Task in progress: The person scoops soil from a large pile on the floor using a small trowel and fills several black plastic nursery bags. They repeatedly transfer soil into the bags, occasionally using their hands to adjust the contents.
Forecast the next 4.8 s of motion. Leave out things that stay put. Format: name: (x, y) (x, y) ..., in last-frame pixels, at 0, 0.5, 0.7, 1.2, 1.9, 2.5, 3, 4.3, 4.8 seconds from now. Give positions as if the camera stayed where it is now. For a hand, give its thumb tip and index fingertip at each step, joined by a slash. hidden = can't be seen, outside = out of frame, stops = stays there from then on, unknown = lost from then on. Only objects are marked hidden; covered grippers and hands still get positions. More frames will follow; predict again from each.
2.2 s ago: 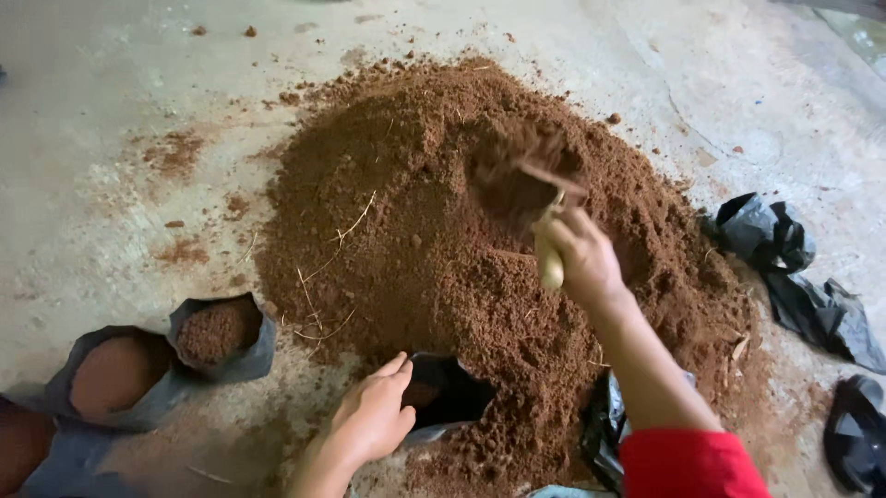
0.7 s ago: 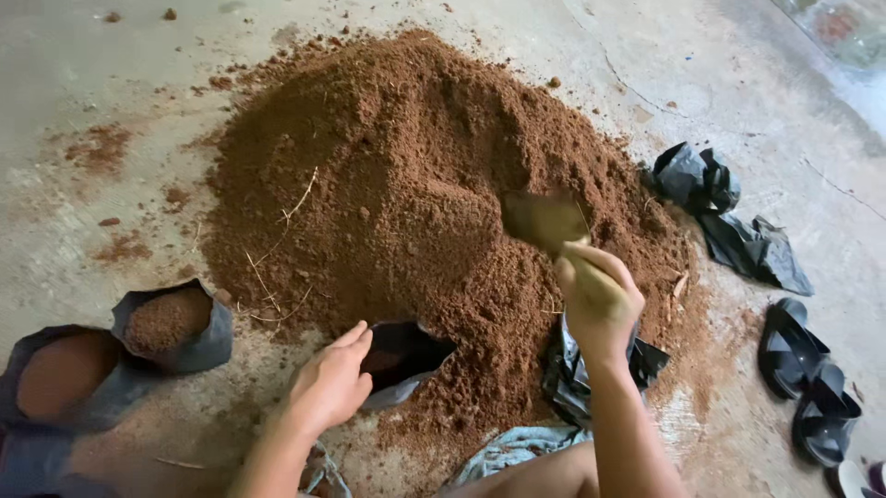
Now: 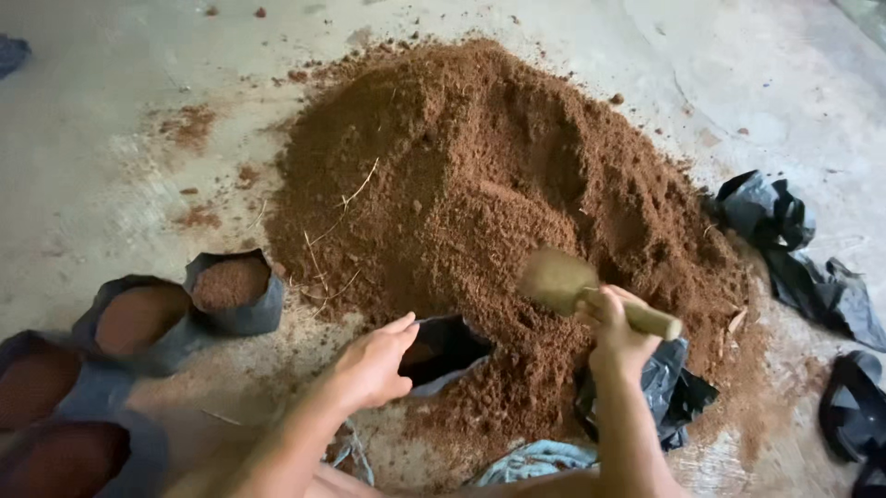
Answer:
small trowel with wooden handle: (588, 295) (592, 318) (558, 336) (453, 373) (434, 388) (443, 386) (440, 389) (445, 404) (448, 375)
black plastic nursery bag: (443, 353) (437, 350) (424, 351) (421, 355) (405, 369) (410, 363) (413, 365) (421, 363) (413, 369)
left hand: (395, 381)/(415, 324) (403, 394)/(412, 315) (405, 390)/(409, 312) (391, 392)/(406, 322) (356, 366)/(374, 365) (363, 366)/(376, 359) (372, 366)/(386, 355) (363, 366)/(390, 354) (363, 366)/(402, 353)
right hand: (603, 291)/(607, 287) (630, 309)/(632, 316) (595, 320)/(588, 319) (432, 380)/(441, 367) (413, 396)/(417, 392) (424, 402)/(430, 380) (446, 427)/(420, 398) (454, 447)/(424, 429) (427, 395)/(432, 377)

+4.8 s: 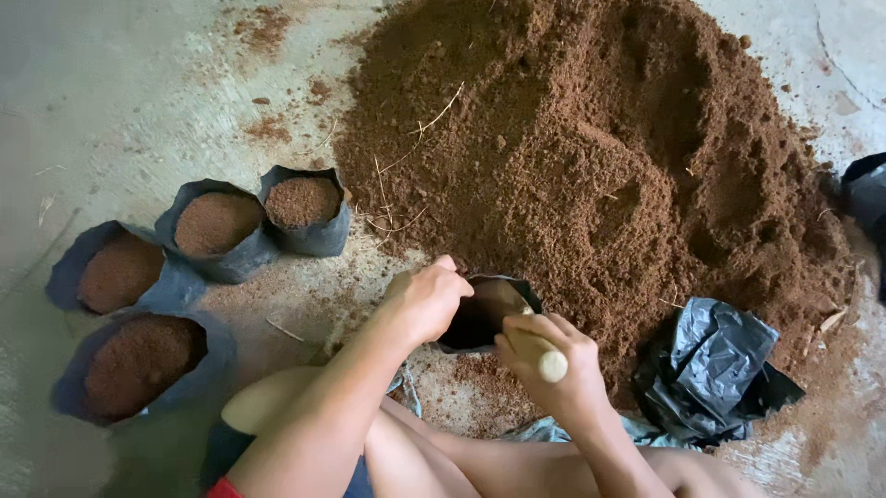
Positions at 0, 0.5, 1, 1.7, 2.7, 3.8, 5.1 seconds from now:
small trowel with wooden handle: (523, 326) (521, 324) (523, 325) (637, 329) (710, 281) (703, 292) (506, 349)
black plastic nursery bag: (482, 314) (476, 315) (482, 311) (487, 312) (503, 316) (482, 309) (477, 308)
left hand: (432, 303)/(470, 296) (446, 287)/(448, 295) (425, 304)/(433, 300) (441, 300)/(451, 304) (473, 296)/(466, 314) (467, 287)/(426, 295) (437, 280)/(430, 293)
right hand: (498, 343)/(506, 325) (504, 328)/(512, 317) (503, 332)/(517, 320) (630, 347)/(641, 332) (735, 270)/(743, 276) (766, 289)/(766, 300) (499, 375)/(490, 357)

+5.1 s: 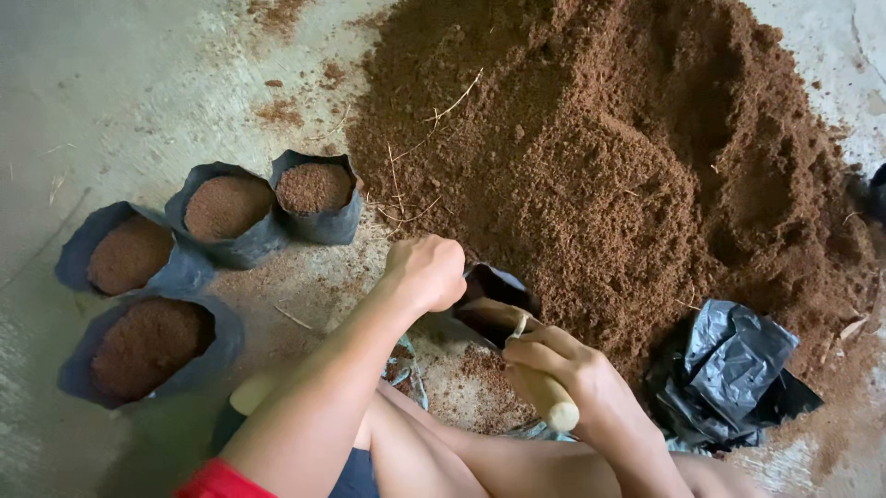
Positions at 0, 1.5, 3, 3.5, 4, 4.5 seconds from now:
small trowel with wooden handle: (521, 349) (514, 342) (763, 287) (729, 292) (692, 288) (730, 287)
left hand: (450, 275)/(443, 287) (449, 275)/(445, 285) (450, 275)/(440, 287) (443, 267)/(436, 284) (466, 277)/(445, 279) (468, 287)/(436, 286)
right hand: (512, 376)/(503, 357) (521, 385)/(494, 351) (779, 293)/(804, 293) (756, 282)/(762, 287) (718, 289)/(729, 289) (764, 296)/(783, 301)

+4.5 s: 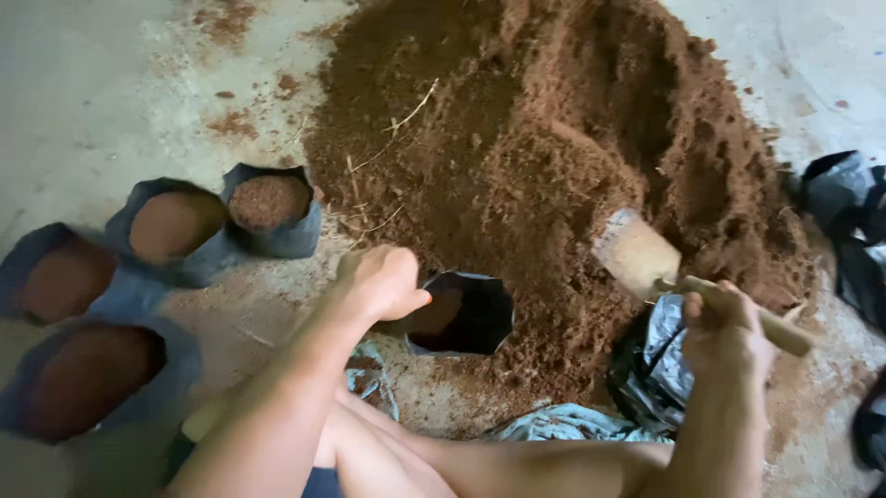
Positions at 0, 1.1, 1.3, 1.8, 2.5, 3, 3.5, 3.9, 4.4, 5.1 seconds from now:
small trowel with wooden handle: (678, 282) (539, 333) (524, 337) (510, 332) (649, 311) (710, 304) (686, 294) (702, 290) (607, 314) (514, 332)
left hand: (430, 295)/(398, 296) (405, 283)/(401, 293) (405, 286)/(403, 293) (404, 283)/(404, 292) (407, 283)/(400, 296) (411, 289)/(398, 301) (408, 285)/(398, 303) (407, 284)/(394, 301) (406, 283)/(397, 297) (394, 282)/(395, 296)
right hand: (708, 289)/(724, 293) (525, 369)/(527, 341) (505, 349)/(512, 344) (488, 334)/(503, 328) (677, 313)/(685, 301) (737, 294)/(750, 297) (693, 284)/(703, 280) (722, 292)/(737, 294) (649, 308)/(651, 304) (496, 335)/(511, 323)

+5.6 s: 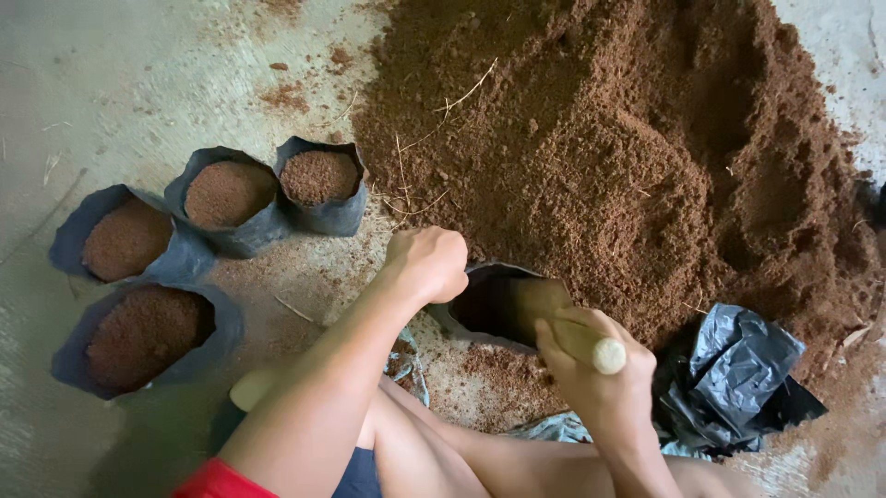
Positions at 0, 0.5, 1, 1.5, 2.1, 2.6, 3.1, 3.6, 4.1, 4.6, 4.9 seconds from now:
small trowel with wooden handle: (562, 324) (560, 325) (548, 341) (552, 336) (583, 338) (839, 250) (764, 278) (766, 290) (673, 320) (592, 321) (574, 323)
black plastic nursery bag: (490, 304) (489, 303) (494, 303) (495, 304) (499, 304) (506, 305) (503, 309) (516, 305) (500, 303) (490, 306) (489, 306)
left hand: (444, 269)/(441, 282) (444, 269)/(443, 281) (444, 270)/(445, 279) (442, 269)/(443, 279) (447, 268)/(443, 278) (456, 265)/(438, 284) (451, 263)/(452, 279) (479, 270)/(440, 278) (471, 276)/(440, 284) (453, 265)/(447, 275) (443, 266)/(444, 276)
right hand: (542, 326)/(561, 318) (544, 325)/(561, 318) (555, 369)/(526, 342) (535, 367)/(529, 336) (565, 364)/(568, 339) (816, 263)/(841, 267) (784, 274)/(805, 277) (806, 289)/(813, 302) (731, 314)/(727, 316) (595, 324)/(603, 311) (558, 322)/(571, 313)

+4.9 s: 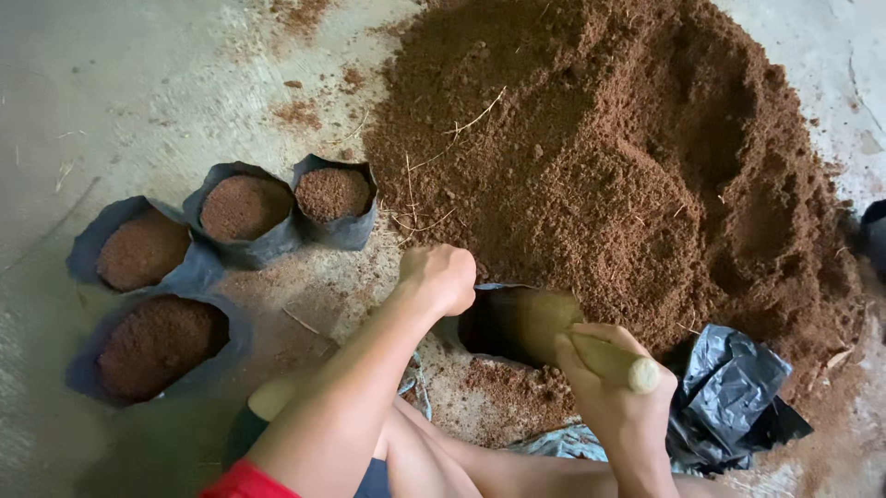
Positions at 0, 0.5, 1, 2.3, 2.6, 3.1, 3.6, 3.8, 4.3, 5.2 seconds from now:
small trowel with wooden handle: (579, 343) (576, 341) (556, 358) (809, 279) (719, 232) (814, 312) (731, 331) (749, 337) (740, 343) (580, 349)
black plastic nursery bag: (496, 324) (499, 326) (502, 324) (514, 326) (519, 329) (517, 329) (520, 332) (522, 331) (511, 326) (488, 322)
left hand: (451, 284)/(452, 293) (456, 286)/(454, 293) (460, 290)/(455, 295) (473, 293)/(458, 303) (466, 292)/(455, 313) (461, 294)/(456, 312) (462, 298)/(455, 316) (475, 300)/(462, 316) (487, 297)/(464, 285) (465, 275)/(464, 284)
right hand: (564, 341)/(576, 333) (563, 342)/(579, 338) (554, 395)/(544, 356) (795, 298)/(827, 288) (692, 278)/(701, 249) (806, 320)/(823, 321) (751, 321)/(755, 324) (775, 335)/(782, 338) (768, 374)/(790, 359) (584, 353)/(596, 341)

